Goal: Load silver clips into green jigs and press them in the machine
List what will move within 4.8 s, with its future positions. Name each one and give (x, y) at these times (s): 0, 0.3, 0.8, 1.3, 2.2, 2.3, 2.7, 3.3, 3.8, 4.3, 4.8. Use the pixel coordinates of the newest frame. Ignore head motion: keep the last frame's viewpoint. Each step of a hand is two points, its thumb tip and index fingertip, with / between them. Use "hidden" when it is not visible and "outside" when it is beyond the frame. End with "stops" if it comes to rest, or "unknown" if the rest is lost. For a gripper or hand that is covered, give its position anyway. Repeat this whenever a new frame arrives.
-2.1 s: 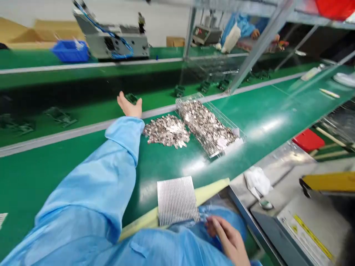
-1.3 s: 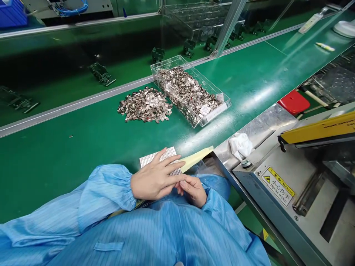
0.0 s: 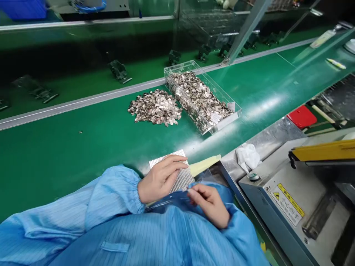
green plastic jig: (38, 89) (38, 89) (38, 89) (67, 110) (142, 162) (143, 163) (145, 167) (146, 169) (144, 171) (137, 170) (59, 160)
small silver clip: hidden hidden (168, 122) (167, 134) hidden hidden hidden hidden hidden hidden hidden
left hand: (176, 171)/(190, 169) (94, 144)/(91, 146) (53, 101)/(11, 88) unknown
right hand: (189, 191)/(190, 201) (179, 137)/(179, 138) (167, 125)/(172, 128) (165, 136)/(164, 132) (156, 163)/(156, 165) (153, 164)/(151, 165) (154, 168)/(152, 169) (151, 170)/(153, 170) (147, 169)/(153, 170) (141, 169)/(147, 170) (93, 132)/(88, 131)

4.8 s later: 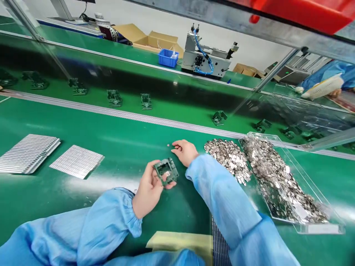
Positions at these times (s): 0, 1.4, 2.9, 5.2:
green plastic jig: (166, 171) outside hidden hidden
left hand: (168, 173)/(161, 165) outside/(260, 250) unknown
right hand: (173, 151)/(171, 148) outside unknown

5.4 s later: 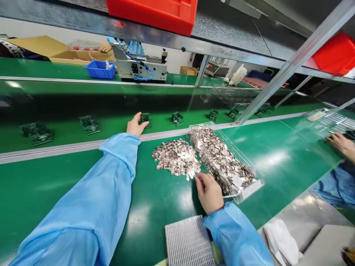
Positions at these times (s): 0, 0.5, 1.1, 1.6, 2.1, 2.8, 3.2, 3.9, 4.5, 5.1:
green plastic jig: (145, 119) (155, 120) stops
green plastic jig: (89, 124) (89, 124) (126, 140) (189, 231) (195, 240) (191, 242) (198, 262) (220, 241) (225, 241) (225, 241)
small silver clip: (196, 175) (195, 174) (200, 182) (202, 238) hidden hidden hidden hidden hidden hidden
left hand: (149, 124)/(141, 113) (101, 134)/(74, 120) (139, 148)/(122, 140) (187, 240)/(183, 210) (189, 248)/(190, 220) (183, 239)/(185, 217) (186, 253)/(188, 230) (210, 234)/(202, 210) (217, 240)/(210, 215) (219, 242)/(210, 217)
right hand: (199, 178)/(196, 177) (195, 175)/(198, 177) (204, 183)/(203, 183) (209, 245)/(203, 243) (195, 236)/(195, 246) (193, 237)/(194, 244) (196, 254)/(200, 260) outside outside outside

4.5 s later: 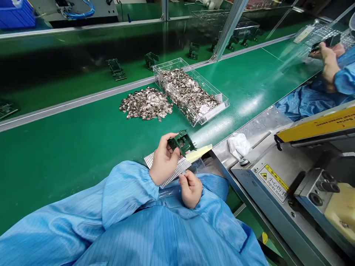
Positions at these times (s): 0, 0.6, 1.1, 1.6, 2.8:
green plastic jig: (182, 143) (183, 143) (180, 143) (184, 151) outside
left hand: (182, 148)/(177, 136) (183, 149)/(177, 137) (180, 148)/(175, 137) (179, 154)/(179, 141) outside
right hand: (181, 174)/(180, 184) (181, 176)/(179, 186) (192, 173)/(189, 173) (189, 155)/(188, 153) unknown

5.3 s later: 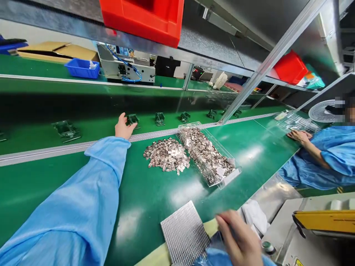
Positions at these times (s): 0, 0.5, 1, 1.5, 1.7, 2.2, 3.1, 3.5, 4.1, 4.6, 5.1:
green plastic jig: (132, 120) (144, 120) stops
green plastic jig: (67, 131) (67, 131) (72, 129) (173, 189) (190, 208) (187, 212) (189, 219) (191, 228) (191, 235) (193, 229) (192, 227)
small silver clip: hidden (184, 166) (191, 186) (202, 207) (201, 211) hidden hidden hidden hidden hidden hidden
left hand: (137, 125)/(125, 114) (90, 143)/(65, 129) (84, 136)/(63, 124) (181, 204)/(166, 177) (198, 224)/(185, 193) (188, 224)/(184, 198) (182, 217)/(183, 204) (185, 225)/(186, 210) (182, 237)/(187, 219) (191, 230)/(186, 208) (194, 230)/(184, 205)
right hand: (219, 222)/(215, 220) (186, 166)/(185, 169) (190, 190)/(193, 193) (204, 209)/(203, 201) (208, 214)/(211, 210) (190, 212)/(194, 209) (187, 220)/(196, 223) (192, 227)/(198, 230) (195, 235)/(201, 242) (201, 260)/(192, 265) (202, 255)/(191, 263)

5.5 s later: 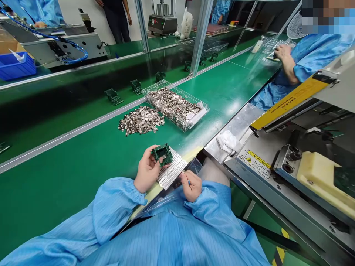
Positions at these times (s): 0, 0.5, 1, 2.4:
green plastic jig: (163, 154) (163, 155) (163, 152) (173, 158)
left hand: (165, 157)/(159, 148) (165, 157)/(160, 148) (167, 154)/(160, 148) (168, 162)/(169, 152)
right hand: (183, 174)/(179, 182) (180, 176)/(181, 185) (183, 174)/(187, 180) (174, 158)/(174, 162)

